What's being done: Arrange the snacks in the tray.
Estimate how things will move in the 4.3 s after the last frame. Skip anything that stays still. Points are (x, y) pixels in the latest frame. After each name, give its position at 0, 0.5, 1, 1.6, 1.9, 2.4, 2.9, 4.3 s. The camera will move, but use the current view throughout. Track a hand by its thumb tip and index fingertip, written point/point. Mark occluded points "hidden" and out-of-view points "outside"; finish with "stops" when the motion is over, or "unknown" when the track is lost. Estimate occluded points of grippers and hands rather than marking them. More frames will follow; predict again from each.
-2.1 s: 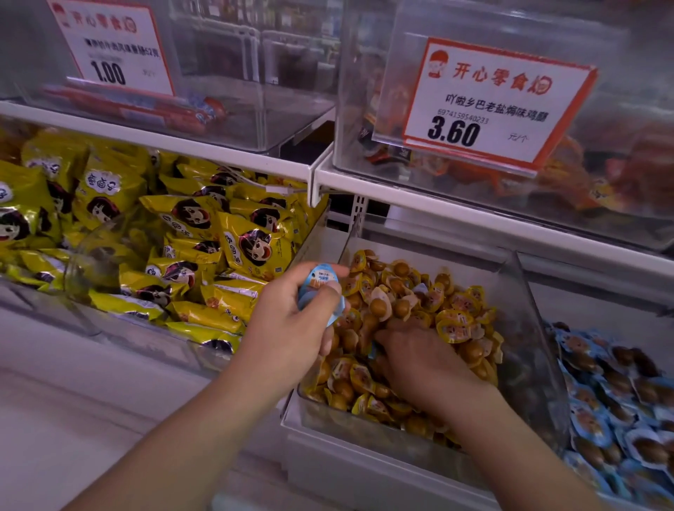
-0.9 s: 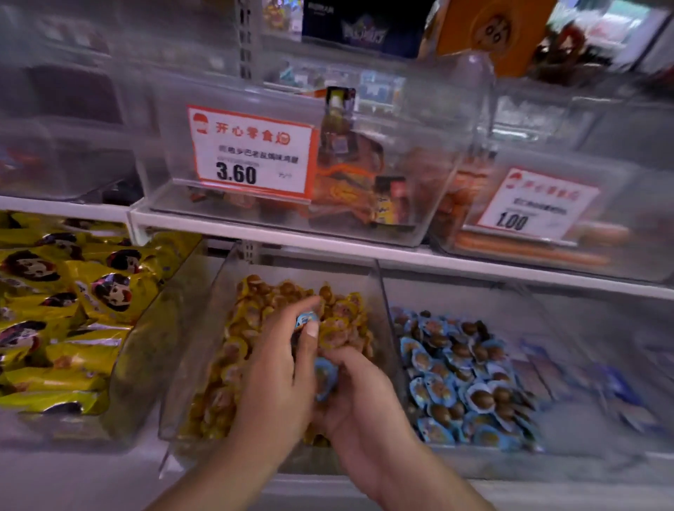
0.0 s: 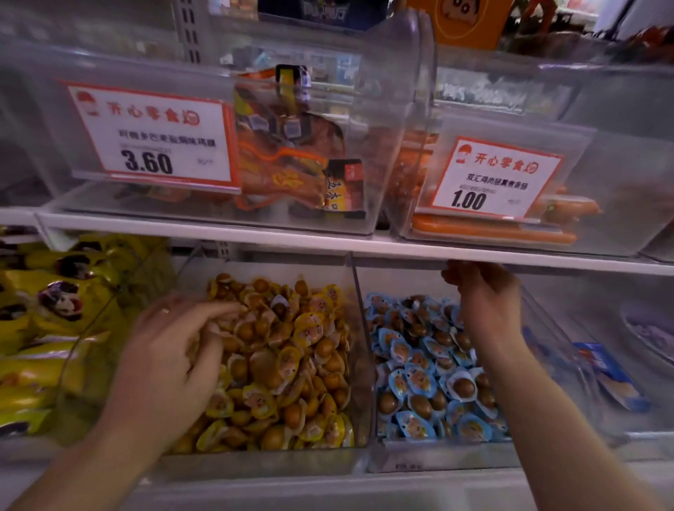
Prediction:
blue quail egg snack packet: hidden hidden hidden hidden (221, 354) (139, 311) (138, 309) hidden
left hand: (215, 329)/(239, 308) (131, 376)/(164, 342) (128, 373)/(169, 350) (131, 373)/(170, 353) (140, 362)/(168, 339) (147, 315)/(157, 275) (141, 328)/(151, 280) (142, 378)/(162, 329)
right hand: (462, 260)/(446, 262) (175, 424)/(164, 400) (239, 395)/(250, 382) (229, 394)/(214, 381) (218, 356)/(224, 336) (277, 297)/(273, 289) (274, 287)/(270, 293) (226, 369)/(214, 352)

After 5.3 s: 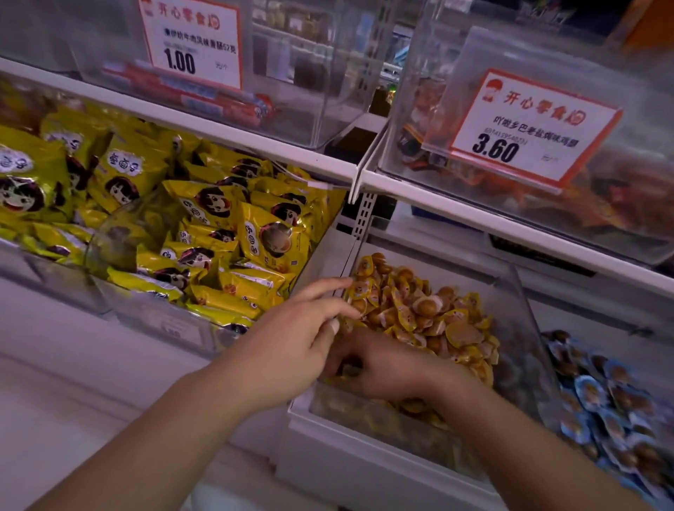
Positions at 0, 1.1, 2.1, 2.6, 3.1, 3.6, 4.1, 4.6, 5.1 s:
blue quail egg snack packet: hidden (372, 390) (373, 384) (373, 381) (447, 314) (415, 318) (596, 352) hidden hidden
left hand: (337, 318)/(364, 316) (337, 320)/(363, 319) (338, 322)/(365, 322) (339, 323)/(368, 319) (425, 330)/(423, 316) (406, 327)/(425, 308) (477, 404)/(473, 376) (474, 448)/(487, 385) (392, 345)/(395, 309)
right hand: (336, 385)/(330, 381) (403, 382)/(375, 369) (355, 400)/(356, 413) (374, 403)/(366, 389) (446, 318)/(440, 310) (418, 323)/(418, 308) (606, 343)/(609, 326) (590, 401)/(574, 384) (542, 353)/(531, 336)

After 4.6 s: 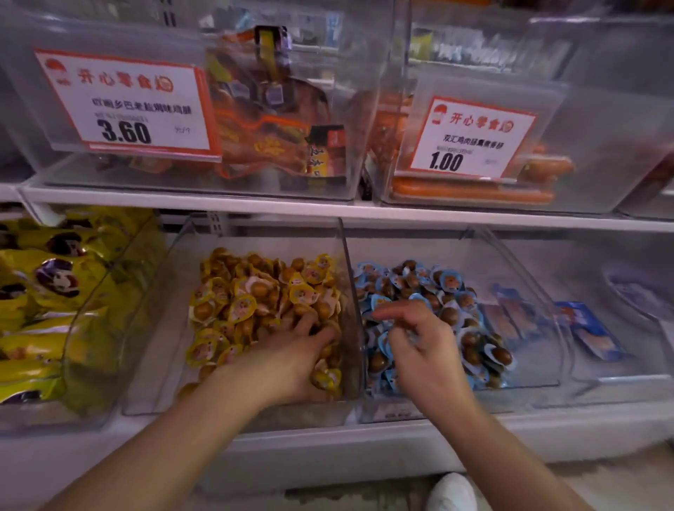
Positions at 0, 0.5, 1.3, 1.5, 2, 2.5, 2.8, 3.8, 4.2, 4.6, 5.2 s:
blue quail egg snack packet: hidden hidden hidden hidden hidden (291, 305) (313, 301) hidden hidden hidden hidden
left hand: (330, 400)/(338, 337) (239, 337)/(239, 299) (257, 372)/(238, 363) (258, 361)/(259, 351) (293, 369)/(290, 336) (293, 308)/(292, 307) (315, 300)/(307, 279) (251, 355)/(252, 350) (327, 346)/(333, 305) (273, 360)/(273, 344) (318, 300)/(314, 269)
right hand: (393, 324)/(372, 316) (365, 294)/(355, 281) (363, 299)/(352, 285) (363, 299)/(352, 285) (363, 299)/(352, 287) (367, 289)/(355, 275) (300, 316)/(298, 277) (364, 295)/(354, 284) (362, 290)/(351, 277) stops

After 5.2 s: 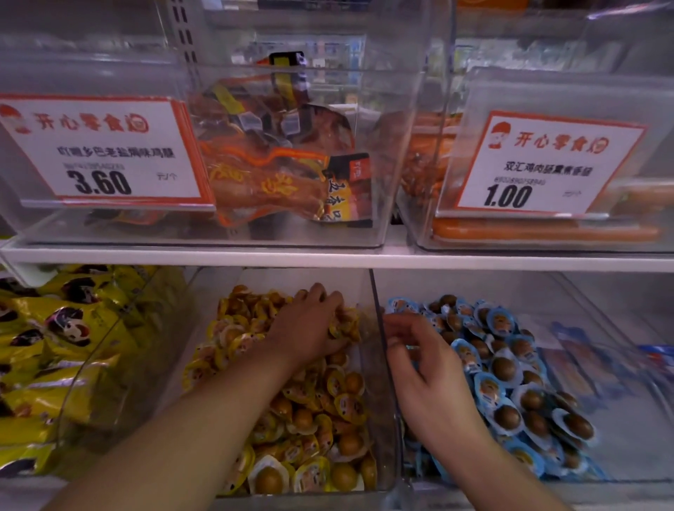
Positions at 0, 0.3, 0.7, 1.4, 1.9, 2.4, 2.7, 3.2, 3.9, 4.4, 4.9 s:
blue quail egg snack packet: hidden hidden hidden hidden (284, 324) (384, 320) (440, 318) hidden hidden hidden hidden
left hand: (346, 341)/(340, 305) (293, 337)/(309, 318) (341, 316)/(327, 325) (341, 349)/(338, 323) (281, 326)/(287, 302) (345, 381)/(365, 362) (290, 336)/(297, 325) (308, 379)/(289, 327) (272, 434)/(261, 381) (290, 421)/(281, 371) (283, 422)/(275, 374)
right hand: (395, 340)/(380, 321) (395, 340)/(379, 320) (395, 342)/(380, 320) (393, 342)/(380, 318) (396, 331)/(386, 303) (344, 387)/(326, 353) (443, 281)/(429, 279) (435, 320)/(431, 305) (258, 362)/(253, 328) (259, 325)/(265, 324) (253, 354)/(269, 346)

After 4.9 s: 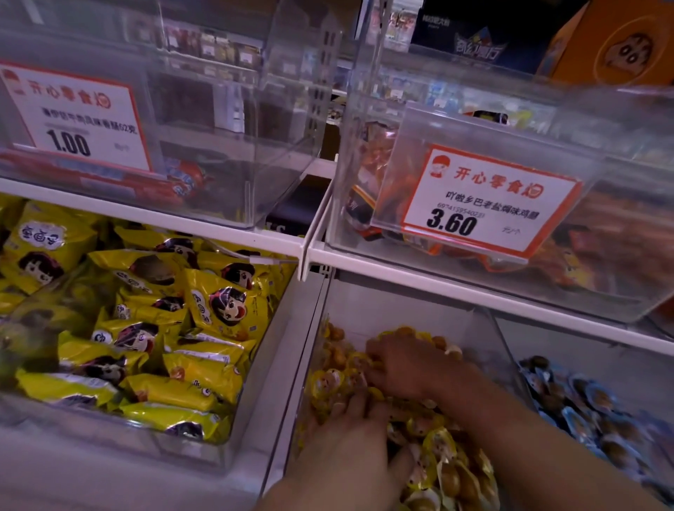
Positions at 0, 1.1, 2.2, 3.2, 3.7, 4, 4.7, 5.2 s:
blue quail egg snack packet: hidden hidden hidden hidden (350, 356) (333, 338) stops
left hand: (414, 448)/(389, 395) (421, 475)/(410, 401) (322, 382)/(339, 341) (334, 377)/(345, 346) (365, 364)/(360, 336) (337, 344)/(329, 326) stops
right hand: (360, 369)/(367, 363) (385, 353)/(374, 335) (336, 398)/(329, 351) (342, 377)/(346, 355) (364, 346)/(365, 343) (356, 501)/(339, 414) (354, 360)/(350, 329) (351, 469)/(344, 422)

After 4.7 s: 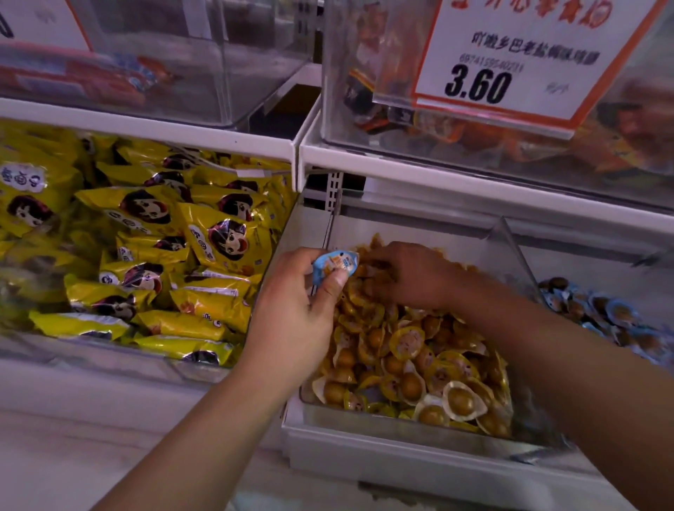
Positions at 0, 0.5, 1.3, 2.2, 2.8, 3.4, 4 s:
blue quail egg snack packet: (335, 264) (335, 265) (460, 309) hidden hidden hidden hidden
left hand: (338, 269)/(333, 257) (340, 269)/(335, 257) (468, 311)/(466, 285) (536, 440)/(515, 342) (385, 361)/(387, 325) (428, 393)/(466, 378) (394, 332)/(401, 301)
right hand: (365, 289)/(359, 260) (366, 387)/(357, 347) (474, 319)/(475, 334) (622, 323)/(608, 302) (527, 354)/(550, 284) stops

